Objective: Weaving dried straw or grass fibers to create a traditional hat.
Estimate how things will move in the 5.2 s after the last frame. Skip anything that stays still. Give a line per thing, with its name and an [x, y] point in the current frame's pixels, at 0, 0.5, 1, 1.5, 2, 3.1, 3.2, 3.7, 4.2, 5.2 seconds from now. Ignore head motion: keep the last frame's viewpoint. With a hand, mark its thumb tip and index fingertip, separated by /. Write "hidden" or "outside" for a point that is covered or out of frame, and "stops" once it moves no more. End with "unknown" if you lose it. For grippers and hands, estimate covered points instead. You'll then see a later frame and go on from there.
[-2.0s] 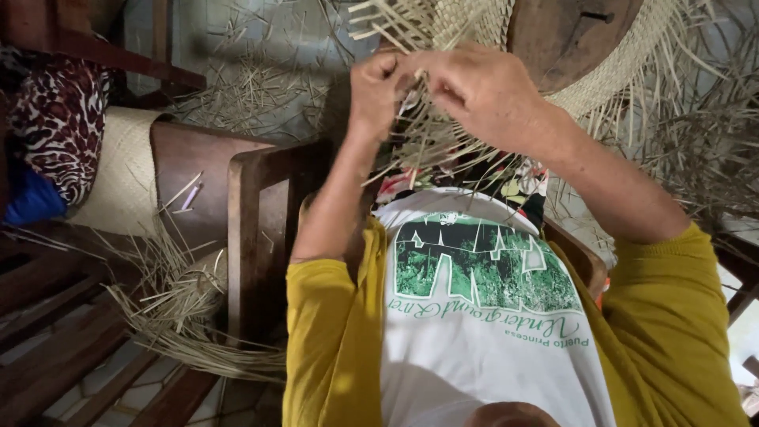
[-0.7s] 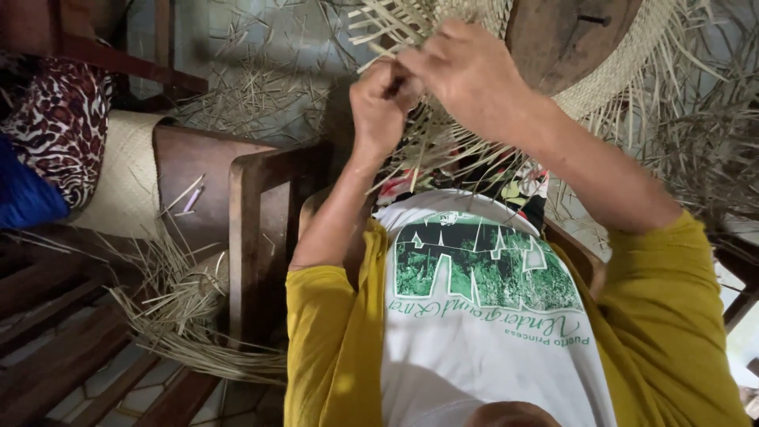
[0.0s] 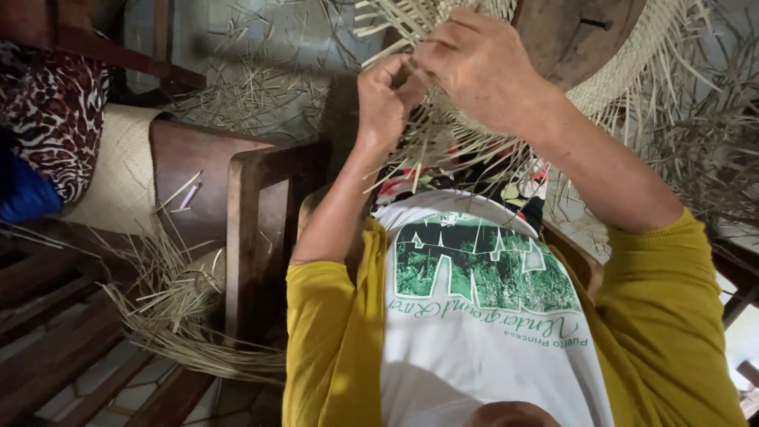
left hand: [430, 72]/[422, 84] [428, 66]/[421, 85] [434, 68]/[435, 72] [428, 63]/[427, 81] [426, 65]/[419, 57] [421, 68]/[419, 72] [419, 66]/[420, 66] [419, 67]/[421, 73] [413, 68]/[415, 83] [425, 57]/[427, 68]
right hand: [425, 56]/[424, 59] [438, 59]/[436, 65] [437, 50]/[428, 41] [446, 76]/[453, 86] [446, 63]/[425, 53] [420, 81]/[439, 82] [427, 75]/[435, 80] [456, 0]/[456, 19] [411, 71]/[415, 65] [438, 56]/[436, 60]

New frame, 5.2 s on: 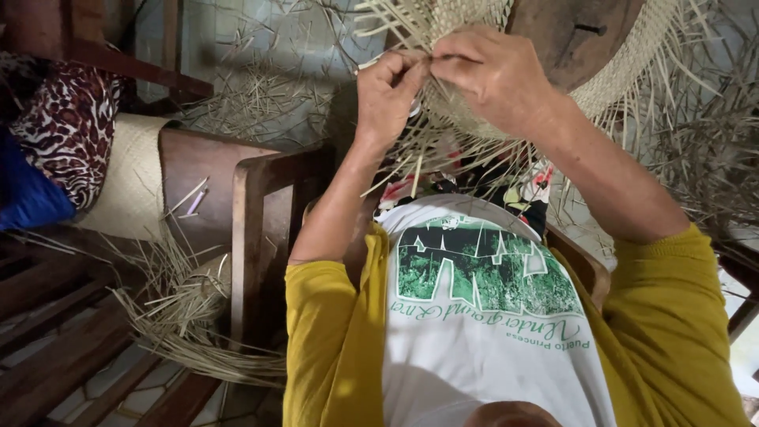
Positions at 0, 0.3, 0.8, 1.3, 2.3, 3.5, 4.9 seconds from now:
left hand: [426, 63]/[428, 74] [431, 65]/[420, 85] [428, 61]/[416, 74] [428, 71]/[420, 59] [414, 62]/[417, 67] [417, 62]/[412, 76] [423, 55]/[432, 59]
right hand: [438, 62]/[436, 65] [422, 48]/[435, 56] [442, 79]/[447, 85] [432, 62]/[434, 61] [438, 66]/[438, 77] [423, 46]/[426, 57] [433, 64]/[442, 72]

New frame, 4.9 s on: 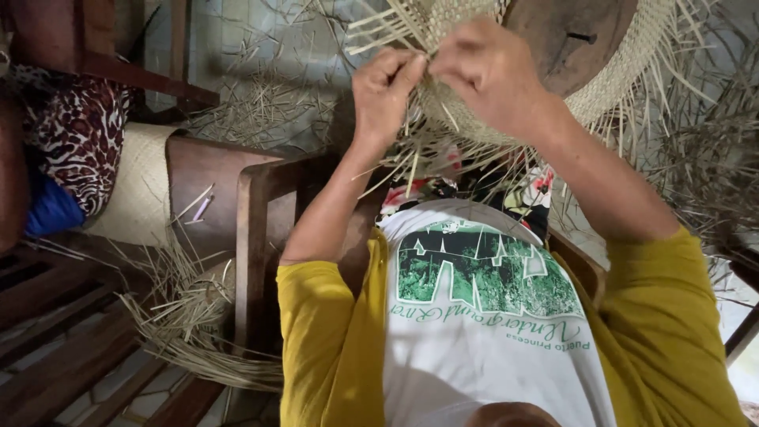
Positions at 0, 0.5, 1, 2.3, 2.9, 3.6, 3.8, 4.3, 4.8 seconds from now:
left hand: [418, 62]/[428, 66] [421, 61]/[417, 55] [411, 56]/[400, 72] [409, 55]/[408, 70] [414, 59]/[408, 73] [417, 52]/[414, 70] [428, 54]/[421, 71] [418, 42]/[399, 71] [426, 47]/[385, 71]
right hand: [429, 70]/[437, 77] [443, 55]/[420, 45] [417, 80]/[411, 73] [423, 55]/[418, 36] [416, 35]/[416, 47] [427, 34]/[428, 48] [408, 25]/[425, 34] [442, 77]/[438, 87] [573, 20]/[573, 60]

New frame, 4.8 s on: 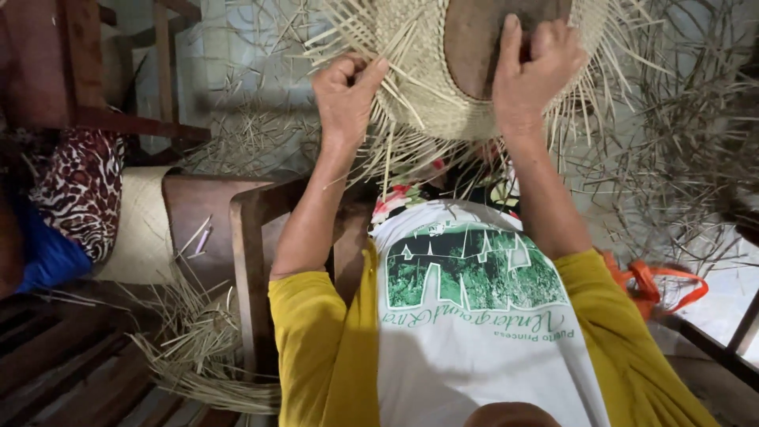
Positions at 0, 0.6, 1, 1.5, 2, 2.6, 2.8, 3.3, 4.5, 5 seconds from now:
woven straw hat with wooden form: [480, 62] [492, 54] [482, 56] [492, 63] [492, 62] [489, 63] [493, 61] stops
left hand: [381, 64]/[346, 91] [405, 95]/[397, 124] [404, 105]/[378, 135] [399, 98]/[393, 105] [397, 104]/[392, 101] [390, 96]/[386, 114] [389, 104]/[390, 109] [391, 104]/[395, 108] [391, 104]/[386, 121] [393, 106]/[391, 113]
right hand: [516, 20]/[524, 57] [536, 23]/[538, 45] [494, 67]/[490, 63] [410, 108]/[403, 104] [397, 94]/[387, 90] [397, 123]/[397, 117] [400, 118]/[407, 111] [399, 113]/[420, 117] [425, 93]/[396, 82] [405, 106]/[416, 83]

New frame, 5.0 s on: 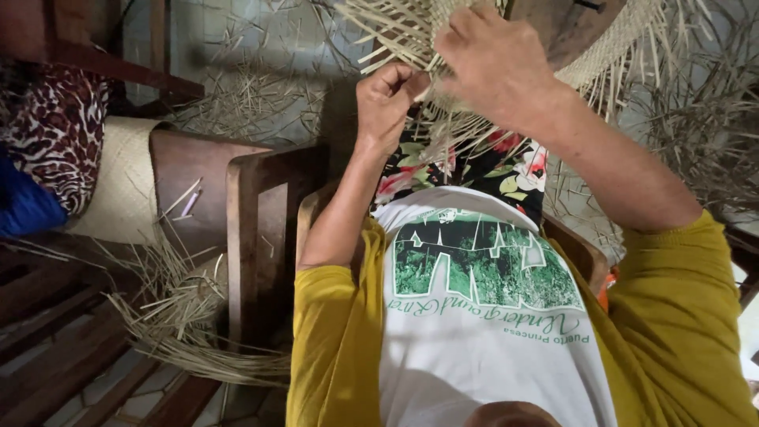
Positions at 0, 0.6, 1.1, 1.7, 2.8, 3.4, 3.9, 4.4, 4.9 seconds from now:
left hand: [424, 80]/[422, 87] [415, 79]/[423, 82] [427, 74]/[428, 76] [433, 71]/[423, 90] [428, 75]/[420, 73] [418, 61]/[405, 84] [416, 66]/[421, 70] [423, 70]/[418, 79] [418, 68]/[425, 72]
right hand: [440, 82]/[455, 58] [429, 70]/[429, 76] [419, 57]/[421, 54] [416, 49]/[424, 52] [438, 69]/[426, 56] [427, 96]/[419, 84] [430, 69]/[438, 73] unknown

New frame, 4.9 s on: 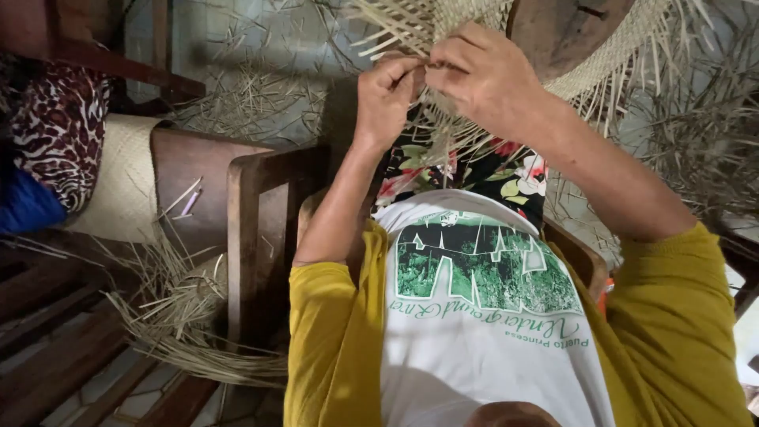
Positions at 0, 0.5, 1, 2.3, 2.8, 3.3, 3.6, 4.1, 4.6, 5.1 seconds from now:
left hand: [420, 70]/[427, 75] [422, 73]/[418, 87] [433, 66]/[423, 83] [428, 66]/[421, 55] [423, 57]/[421, 74] [417, 60]/[413, 80] [420, 63]/[424, 71] [419, 64]/[424, 72] [416, 68]/[418, 81] [418, 67]/[422, 70]
right hand: [426, 72]/[435, 74] [418, 51]/[425, 56] [436, 57]/[439, 57] [439, 54]/[428, 47] [421, 86]/[434, 71] [426, 85]/[454, 90] [443, 80]/[461, 97] [436, 39]/[447, 51] [425, 54]/[416, 52] [422, 55]/[426, 53]

